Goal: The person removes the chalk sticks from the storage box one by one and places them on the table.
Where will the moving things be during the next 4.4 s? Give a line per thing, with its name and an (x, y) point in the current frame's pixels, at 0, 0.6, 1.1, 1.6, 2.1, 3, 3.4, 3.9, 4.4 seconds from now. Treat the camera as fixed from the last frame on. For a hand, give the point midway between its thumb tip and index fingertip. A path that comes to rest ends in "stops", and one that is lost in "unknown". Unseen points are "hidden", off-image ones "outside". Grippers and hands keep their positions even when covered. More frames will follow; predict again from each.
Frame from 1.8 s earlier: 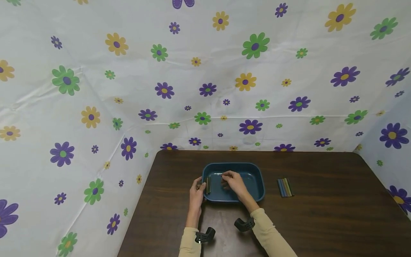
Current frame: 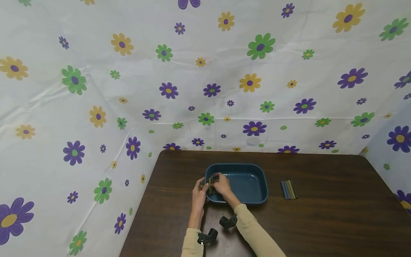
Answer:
dark green chalk stick: hidden hidden (214, 183) (223, 178) (234, 172) (257, 168) (269, 169) (280, 173) (292, 183)
right hand: (212, 182) (211, 183) (214, 182) (222, 176) (234, 168) (260, 164) (270, 165) (282, 169) (294, 177)

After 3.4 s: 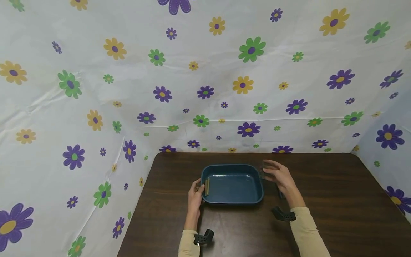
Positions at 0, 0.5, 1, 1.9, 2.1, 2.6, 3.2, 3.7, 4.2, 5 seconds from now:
dark green chalk stick: (263, 169) (274, 173) (286, 182) (293, 188) stops
right hand: (265, 165) (276, 169) (288, 177) (297, 183) (298, 181) (302, 177) (297, 170) (283, 166) (272, 166) (247, 170)

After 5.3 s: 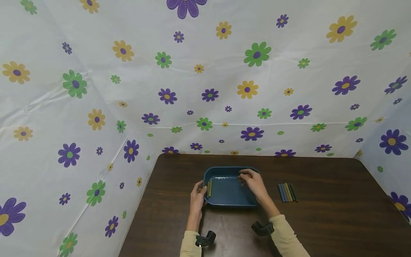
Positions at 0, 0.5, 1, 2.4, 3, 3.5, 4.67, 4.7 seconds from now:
brown chalk stick: (211, 188) (211, 188) (211, 188) hidden (210, 189) (211, 188) (231, 176) (232, 176)
right hand: (241, 174) (228, 179) (220, 182) (209, 186) (209, 188) (211, 187) (231, 172) (233, 171)

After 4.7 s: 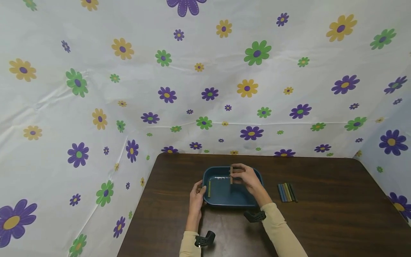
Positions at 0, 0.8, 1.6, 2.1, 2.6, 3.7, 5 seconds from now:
brown chalk stick: (232, 175) (250, 170) (268, 170) (282, 174) (293, 181) (296, 192) hidden
right hand: (232, 170) (253, 166) (269, 166) (284, 168) (294, 176) (304, 186) (288, 168)

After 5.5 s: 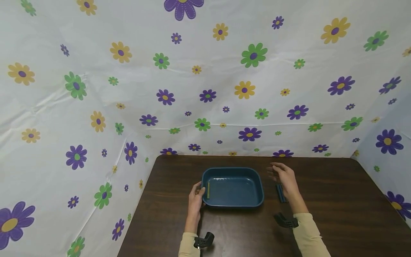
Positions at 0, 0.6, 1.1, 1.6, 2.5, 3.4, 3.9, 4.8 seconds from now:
olive yellow chalk stick: (209, 190) (209, 190) (209, 190) (209, 190) (207, 190) (208, 189) (219, 180) (250, 172)
right hand: (273, 165) (250, 168) (230, 175) (220, 181) (208, 185) (208, 186) (218, 178) (250, 168)

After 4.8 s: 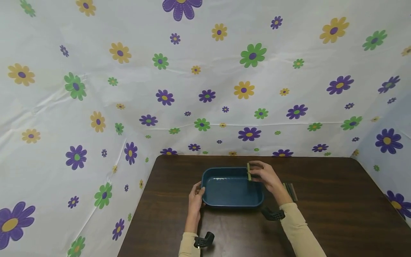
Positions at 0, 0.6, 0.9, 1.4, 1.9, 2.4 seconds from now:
olive yellow chalk stick: (249, 172) (268, 173) (278, 176) (296, 185) (297, 191) (296, 191)
right hand: (250, 167) (269, 169) (280, 172) (301, 181) (301, 188) (303, 188)

